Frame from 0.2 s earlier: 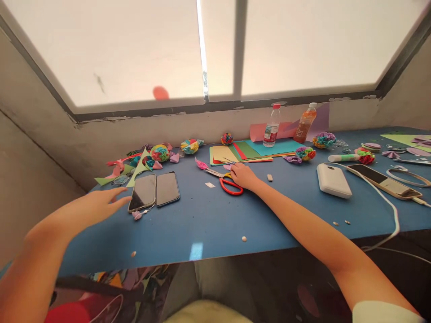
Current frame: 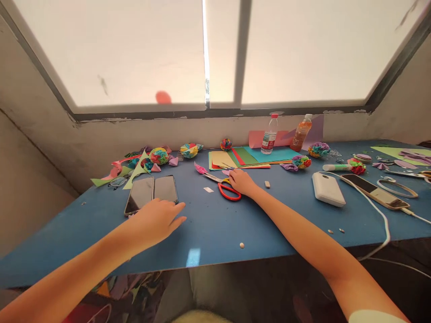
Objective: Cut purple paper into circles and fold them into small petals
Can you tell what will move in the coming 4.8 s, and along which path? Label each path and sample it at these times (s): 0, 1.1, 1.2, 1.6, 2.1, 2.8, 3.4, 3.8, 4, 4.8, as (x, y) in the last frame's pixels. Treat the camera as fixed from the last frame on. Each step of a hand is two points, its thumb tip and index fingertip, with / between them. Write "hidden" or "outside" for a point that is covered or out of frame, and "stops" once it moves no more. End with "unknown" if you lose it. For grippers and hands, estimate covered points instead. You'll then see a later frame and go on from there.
scissors with red and yellow handles: (223, 184) (223, 184) (223, 184) (223, 184) (224, 186) (227, 181) (232, 172) (231, 175) (228, 174) (233, 175)
small pale paper scrap: (208, 189) (208, 189) (208, 189) (204, 188) (205, 191) (208, 194) (206, 195) (207, 196) (205, 194) (198, 180)
left hand: (186, 214)/(184, 208) (210, 210)/(219, 202) (211, 208)/(217, 197) (209, 204)/(210, 193) (205, 197)/(208, 193) (206, 196)/(206, 196) (202, 196)/(202, 197) (203, 196)/(203, 198) (201, 196)/(202, 197) (196, 183)/(196, 184)
right hand: (230, 176)/(230, 177) (236, 175)/(238, 172) (236, 175)/(238, 172) (228, 175)/(233, 172) (229, 191)/(231, 189) (234, 182)/(229, 175) (238, 174)/(237, 170) (237, 177)/(236, 174) (235, 179)/(235, 174) (227, 180)/(235, 174)

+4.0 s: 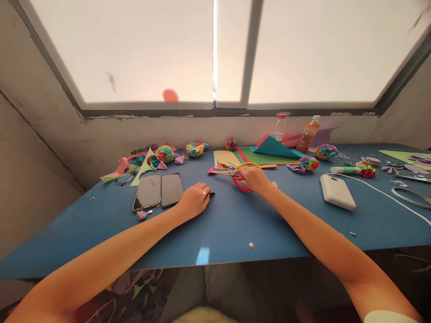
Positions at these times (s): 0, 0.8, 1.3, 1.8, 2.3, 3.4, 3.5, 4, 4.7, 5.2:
scissors with red and yellow handles: (235, 174) (241, 174) (229, 182) (227, 184) (232, 176) (267, 157) (270, 159) (271, 160) (281, 160) (303, 154)
small pale paper scrap: (211, 194) (205, 179) (202, 177) (202, 183) hidden hidden hidden hidden hidden hidden
left hand: (208, 195)/(209, 196) (204, 182)/(204, 183) (204, 177)/(203, 176) (206, 179)/(205, 179) (203, 179)/(205, 183) (210, 195)/(212, 200) stops
right hand: (242, 179)/(242, 174) (234, 180)/(242, 174) (223, 193)/(229, 183) (219, 193)/(231, 187) (224, 185)/(235, 178) (276, 152)/(255, 161) (281, 149)/(261, 159) (276, 147)/(260, 157) (288, 142)/(276, 157) (315, 142)/(304, 150)

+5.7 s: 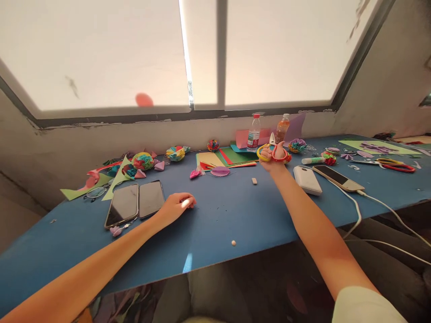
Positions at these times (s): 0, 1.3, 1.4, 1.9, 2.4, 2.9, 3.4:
scissors with red and yellow handles: (273, 151) (220, 182) (221, 181) (224, 183) stops
bright pink folded paper petal: (195, 174) (195, 174) (196, 172) (200, 174) (204, 190) (207, 187) (207, 193)
left hand: (193, 199)/(195, 205) (194, 177)/(193, 178) (192, 175)/(192, 178) (199, 177)/(199, 179) (197, 187)/(202, 192) (211, 186)/(209, 185) (206, 186)/(202, 196)
right hand: (282, 135)/(270, 147) (220, 186)/(226, 180) (221, 187)/(227, 182) (207, 181)/(205, 171) (207, 186)/(210, 190) (211, 180)/(213, 189) (203, 199)/(207, 192)

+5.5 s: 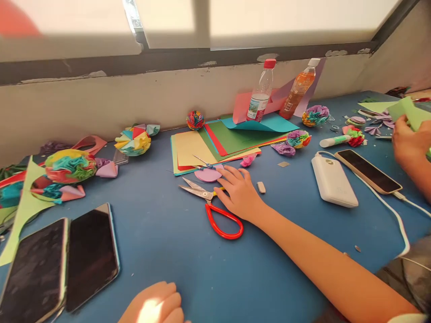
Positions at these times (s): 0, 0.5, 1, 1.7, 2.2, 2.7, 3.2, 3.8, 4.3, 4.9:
purple paper circle: (209, 174) (210, 172) (205, 176) (165, 240) (176, 259) (183, 273) (186, 263) (175, 260) (165, 245) (166, 235)
left hand: (184, 307)/outside (185, 315)/outside (172, 290)/(174, 301) (148, 260)/(160, 247) (158, 275)/(172, 248) (168, 307)/(186, 286) (164, 293)/(185, 269) (156, 296)/(170, 272) (155, 259)/(164, 241) (154, 257)/(163, 231)
right hand: (216, 187)/(214, 182) (217, 186)/(216, 177) (212, 194)/(208, 182) (193, 227)/(191, 205) (206, 209)/(209, 190) (207, 202)/(215, 191) (209, 196)/(217, 192) (211, 195)/(218, 192) (168, 267)/(160, 252) (199, 214)/(204, 210)

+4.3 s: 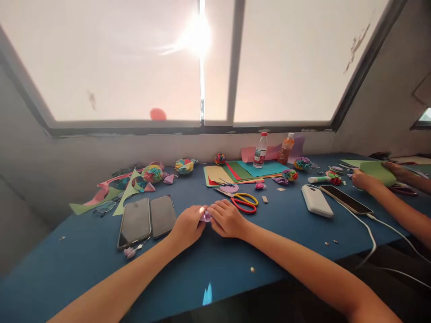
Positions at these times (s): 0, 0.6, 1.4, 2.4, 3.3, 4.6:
left hand: (203, 216)/(208, 210) (202, 217)/(205, 208) (209, 215)/(205, 212) (206, 214)/(205, 217) (205, 218)/(208, 218) (203, 214)/(208, 207)
right hand: (212, 218)/(207, 212) (226, 204)/(228, 205) (230, 202)/(229, 196) (225, 199)/(231, 201) (235, 195)/(238, 197) (235, 196)/(236, 198)

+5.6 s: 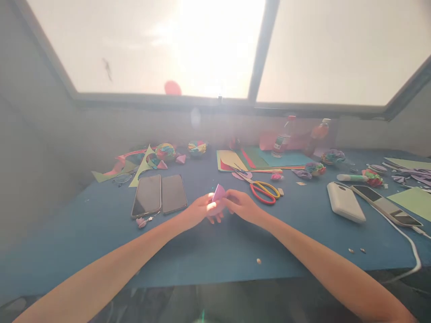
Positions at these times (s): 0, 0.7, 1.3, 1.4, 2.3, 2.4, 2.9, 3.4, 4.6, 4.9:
purple paper circle: (218, 195) (215, 198) (213, 195) (214, 196) (217, 207) (218, 211) (217, 212) (225, 190) (211, 189) (211, 187)
left hand: (222, 201)/(224, 205) (223, 198)/(220, 204) (219, 195)/(217, 202) (220, 197)/(218, 204) (221, 200)/(220, 215) (222, 202)/(223, 219) (223, 203)/(225, 218) (213, 193)/(211, 209) (213, 193)/(212, 194) (214, 189)/(213, 191)
right hand: (221, 199)/(223, 205) (219, 199)/(224, 205) (214, 198)/(220, 209) (215, 200)/(220, 210) (218, 195)/(224, 213) (215, 198)/(219, 209) (213, 199)/(220, 208) (228, 180)/(227, 186) (220, 194)/(217, 186) (217, 196)/(218, 192)

